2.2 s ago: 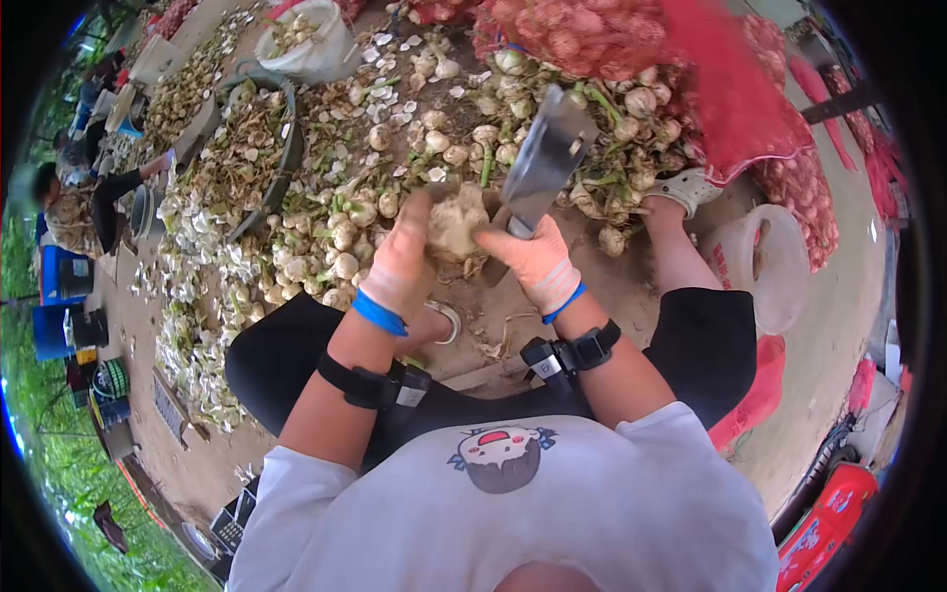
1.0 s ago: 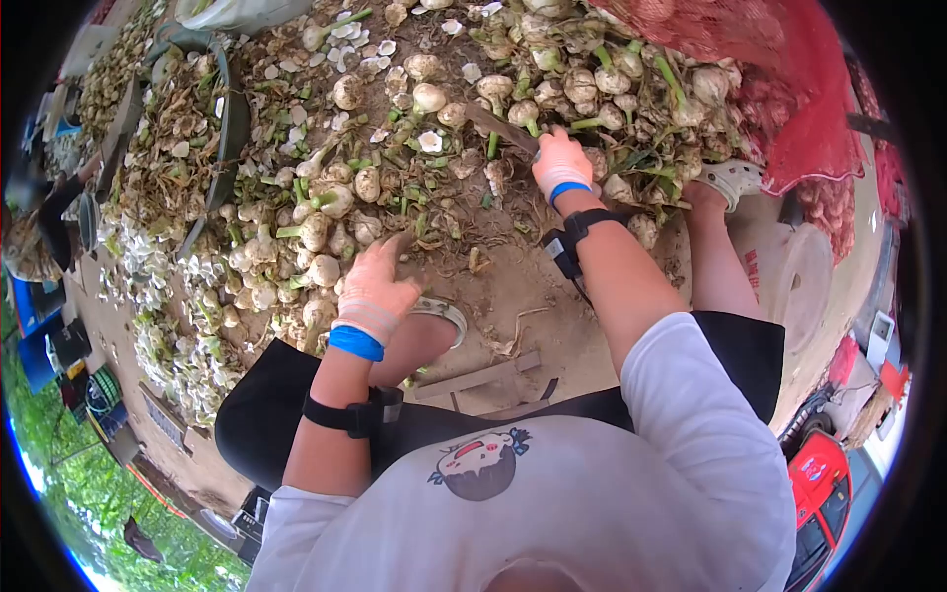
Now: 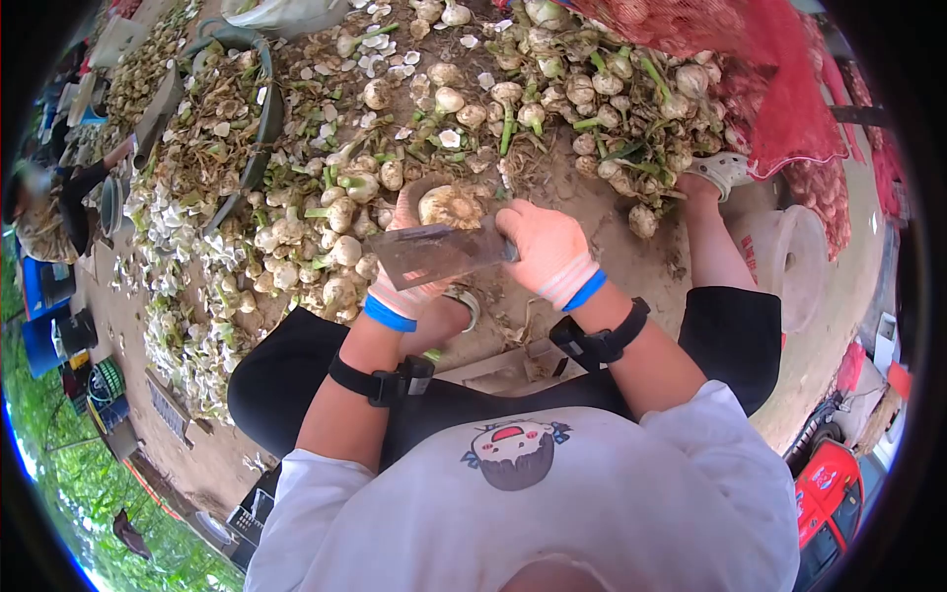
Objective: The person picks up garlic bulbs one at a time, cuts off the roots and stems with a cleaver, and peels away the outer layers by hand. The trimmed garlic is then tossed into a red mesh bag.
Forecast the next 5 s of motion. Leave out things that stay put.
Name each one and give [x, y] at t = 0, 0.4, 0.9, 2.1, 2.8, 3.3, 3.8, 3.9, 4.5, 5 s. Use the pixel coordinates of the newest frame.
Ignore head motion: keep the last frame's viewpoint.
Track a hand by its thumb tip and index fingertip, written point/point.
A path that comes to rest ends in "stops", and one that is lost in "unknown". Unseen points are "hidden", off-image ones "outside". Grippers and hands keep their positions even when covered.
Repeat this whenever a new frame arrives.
steel cleaver: [441, 252] [533, 161] [529, 192] [504, 178] [478, 182] [443, 218] [490, 186] [510, 163] [521, 199] [498, 167]
garlic bulb: [450, 210] [471, 209] [374, 220] hidden hidden hidden hidden hidden hidden hidden
garlic bulb: hidden hidden [546, 218] [446, 232] hidden hidden hidden hidden hidden hidden
garlic bulb: hidden hidden hidden hidden hidden [427, 198] [413, 220] [413, 212] [427, 218] [418, 209]
left hand: [461, 231]/[445, 183] [480, 238]/[457, 186] [401, 239]/[375, 203] [477, 244]/[445, 198] [378, 226]/[340, 171] [454, 225]/[419, 176] [445, 222]/[419, 194] [432, 218]/[409, 189] [444, 219]/[429, 204] [421, 206]/[413, 193]
right hand: [505, 250]/[505, 233] [489, 231]/[493, 214] [576, 216]/[575, 206] [535, 215]/[537, 205] [515, 204]/[518, 192] [474, 229]/[485, 221] [509, 227]/[516, 210] [500, 224]/[514, 209] [531, 223]/[546, 210] [509, 204]/[518, 190]

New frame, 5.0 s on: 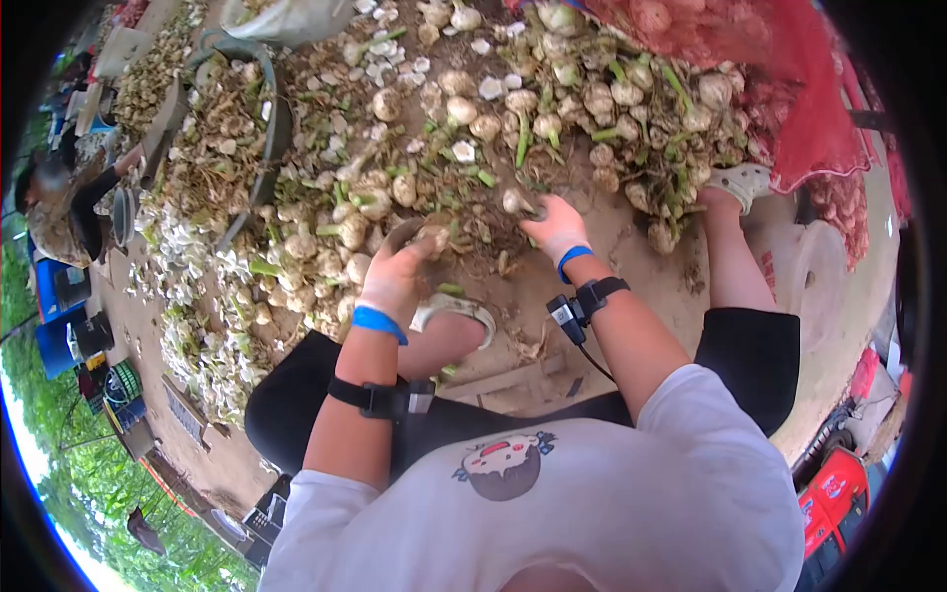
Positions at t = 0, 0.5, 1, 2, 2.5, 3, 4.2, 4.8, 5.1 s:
steel cleaver: [513, 184] [481, 160] [511, 203] [521, 152] [442, 274] [472, 254] [454, 259] [481, 259] [654, 198]
garlic bulb with green stem: [515, 200] [474, 196] [415, 219] hidden hidden hidden hidden hidden hidden
garlic bulb: [605, 179] [605, 179] [605, 179] [483, 236] [439, 233] [396, 220] hidden hidden hidden
garlic bulb: [601, 155] [601, 155] [601, 155] [601, 155] [601, 155] [601, 155] [447, 230] [406, 223] hidden
garlic bulb: [661, 235] [661, 235] [661, 235] [661, 235] [661, 235] [661, 235] [661, 235] [661, 235] [626, 239]
left hand: [432, 237]/[424, 219] [325, 117]/[304, 76] [426, 219]/[401, 205] [495, 266]/[469, 198] [434, 244]/[438, 215] [421, 235]/[388, 196] [462, 252]/[459, 230] [427, 251]/[408, 197] [394, 252]/[350, 197]
right hand: [525, 223]/[534, 208] [488, 229]/[494, 203] [490, 253]/[507, 235] [507, 220]/[508, 216] [499, 281]/[504, 263] [483, 284]/[492, 277] [510, 275]/[510, 256] [491, 300]/[497, 287] [653, 238]/[664, 231]

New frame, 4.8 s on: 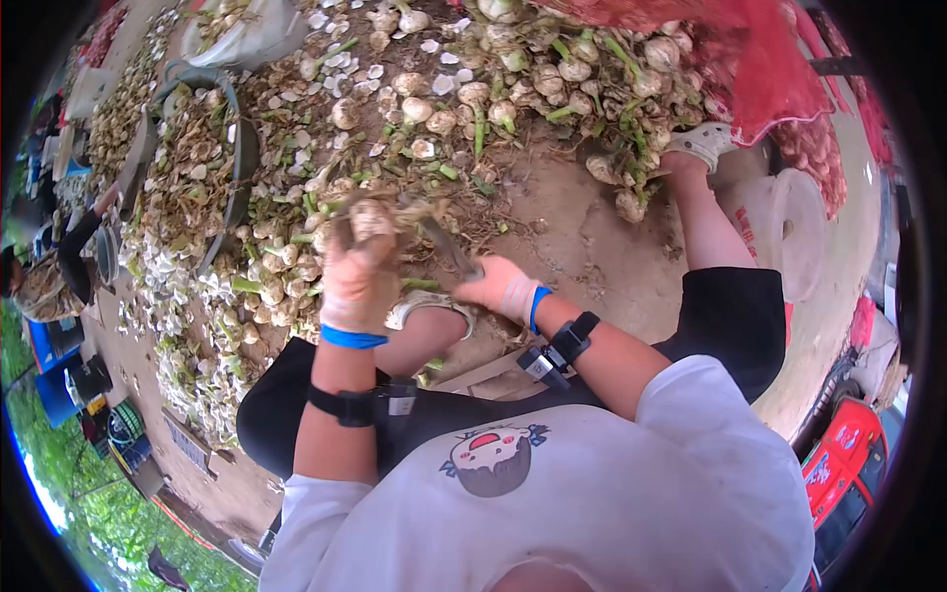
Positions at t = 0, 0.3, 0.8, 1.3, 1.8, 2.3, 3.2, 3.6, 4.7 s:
steel cleaver: [447, 247] [616, 168] [525, 185] [497, 213] [420, 257] [489, 183] [473, 205] [522, 142] [415, 266]
garlic bulb: [630, 204] [592, 211] [495, 230] [408, 246] [415, 219] [421, 254] hidden hidden hidden
garlic bulb with green stem: hidden hidden hidden [576, 170] [576, 170] [576, 170] [425, 242] [456, 157] [471, 67]
left hand: [384, 238]/[364, 192] [360, 249]/[313, 202] [436, 232]/[443, 219] [438, 256]/[425, 229] [449, 245]/[408, 194] [444, 272]/[394, 205] [432, 250]/[424, 226] [446, 254]/[440, 212] [454, 251]/[433, 210]
right hand: [461, 285]/[467, 273] [620, 208]/[631, 199] [504, 243]/[523, 224] [515, 252]/[520, 237] [460, 253]/[465, 234] [525, 227]/[531, 207] [487, 256]/[496, 244] [475, 224]/[467, 209] [474, 257]/[477, 241]

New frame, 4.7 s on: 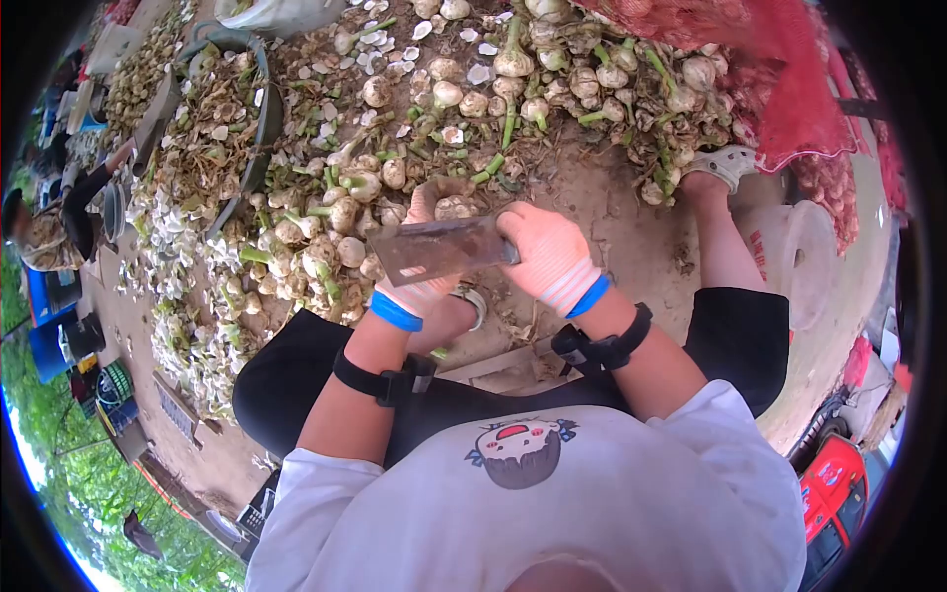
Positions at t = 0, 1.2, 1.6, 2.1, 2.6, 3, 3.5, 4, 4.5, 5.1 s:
steel cleaver: [441, 249] [512, 90] [458, 153] [491, 159] [444, 217] [475, 6] outside [448, 151] [534, 166] [529, 183]
garlic bulb with green stem: [513, 62] [513, 62] [513, 62] [513, 62] [513, 62] [500, 74] [478, 93] [452, 117] [435, 211] [316, 214]
garlic bulb with green stem: [534, 110] hidden [433, 195] [431, 211] [369, 196] hidden hidden hidden hidden hidden
left hand: [486, 236]/[469, 193] [390, 214]/[353, 167] [450, 192]/[426, 160] [443, 213]/[424, 172] [385, 200]/[351, 170] [395, 208]/[358, 153] [492, 101]/[472, 67] [430, 87]/[446, 82] [485, 227]/[418, 169] [344, 213]/[296, 187]
right hand: [503, 245]/[507, 231] [535, 125]/[544, 118] [449, 215]/[453, 202] [527, 207]/[530, 193] [451, 249]/[465, 239] [497, 40]/[509, 38] [365, 42]/[377, 40] [502, 152]/[506, 142] [561, 204]/[567, 186] [535, 212]/[546, 200]

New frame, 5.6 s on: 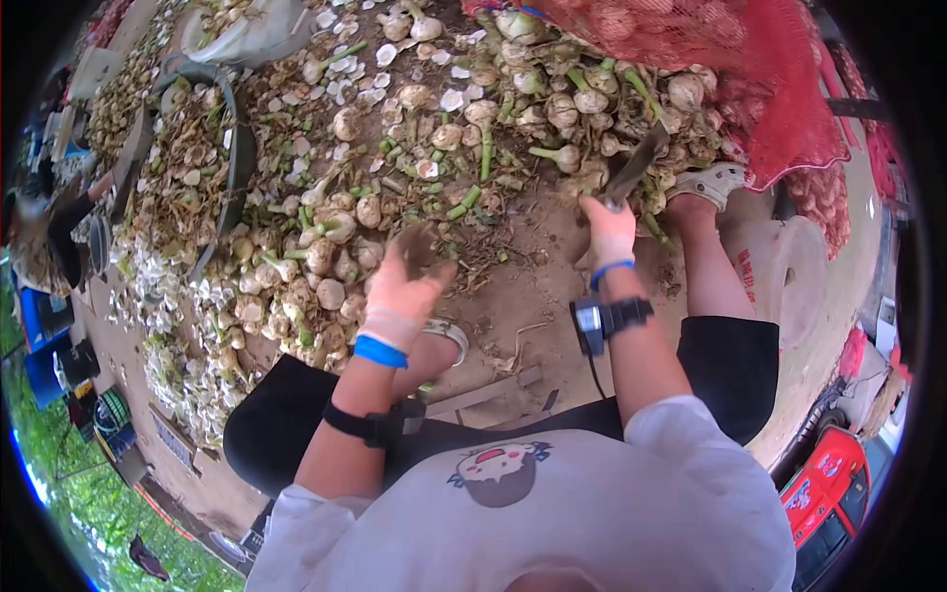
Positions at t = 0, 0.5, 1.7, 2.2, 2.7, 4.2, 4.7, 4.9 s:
steel cleaver: [633, 166] [485, 259] [452, 250] [421, 242] [523, 203] [406, 308] [466, 214] [454, 279]
garlic bulb: hidden [401, 253] [316, 272] hidden hidden hidden hidden hidden
garlic bulb with green stem: hidden [513, 253] [524, 231] [410, 263] [451, 263] [412, 259] [393, 256] [347, 252]
left hand: [450, 265]/[418, 228] [422, 257]/[409, 221] [339, 277]/[300, 244] [417, 262]/[406, 246] [440, 280]/[430, 251] [444, 293]/[403, 238] [430, 277]/[391, 232] [375, 276]/[343, 231]
right hand: [581, 196]/[594, 191] [482, 303]/[494, 290] [484, 288]/[491, 270] [441, 290]/[451, 269] [471, 287]/[469, 263] [467, 304]/[469, 287] [449, 304]/[454, 291] [481, 298]/[488, 279]

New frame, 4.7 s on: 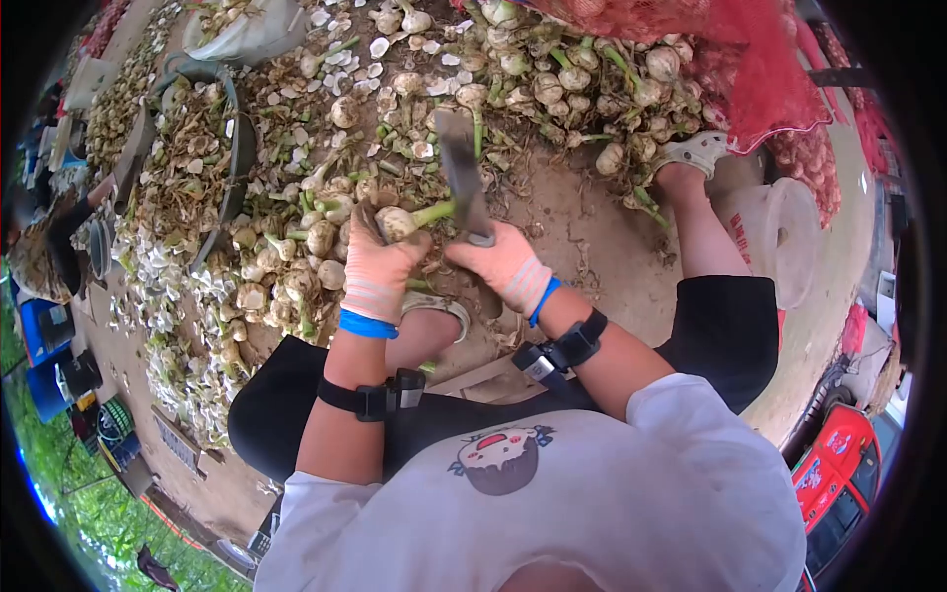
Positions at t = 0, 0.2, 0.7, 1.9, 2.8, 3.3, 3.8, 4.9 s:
steel cleaver: [462, 175] [453, 248] [634, 127] [461, 171] [528, 158] [510, 182] [424, 248] [526, 196]
garlic bulb with green stem: [394, 223] [350, 216] hidden hidden hidden hidden hidden hidden
garlic bulb with green stem: [610, 158] [610, 158] [548, 164] [368, 212] hidden hidden hidden hidden
large garlic bulb: hidden hidden hidden [542, 170] [478, 215] [412, 242] [404, 205] [455, 214]
left hand: [430, 233]/[391, 196] [378, 232]/[346, 194] [468, 241]/[432, 201] [399, 221]/[357, 191] [437, 235]/[404, 214] [446, 254]/[436, 219] [418, 228]/[407, 192] [441, 266]/[398, 200]
right hand: [450, 259]/[454, 251] [480, 264]/[486, 247] [599, 171]/[601, 166] [435, 252]/[443, 247] [497, 224]/[500, 210] [510, 239]/[507, 231] [470, 250]/[473, 228] [544, 233]/[549, 220]

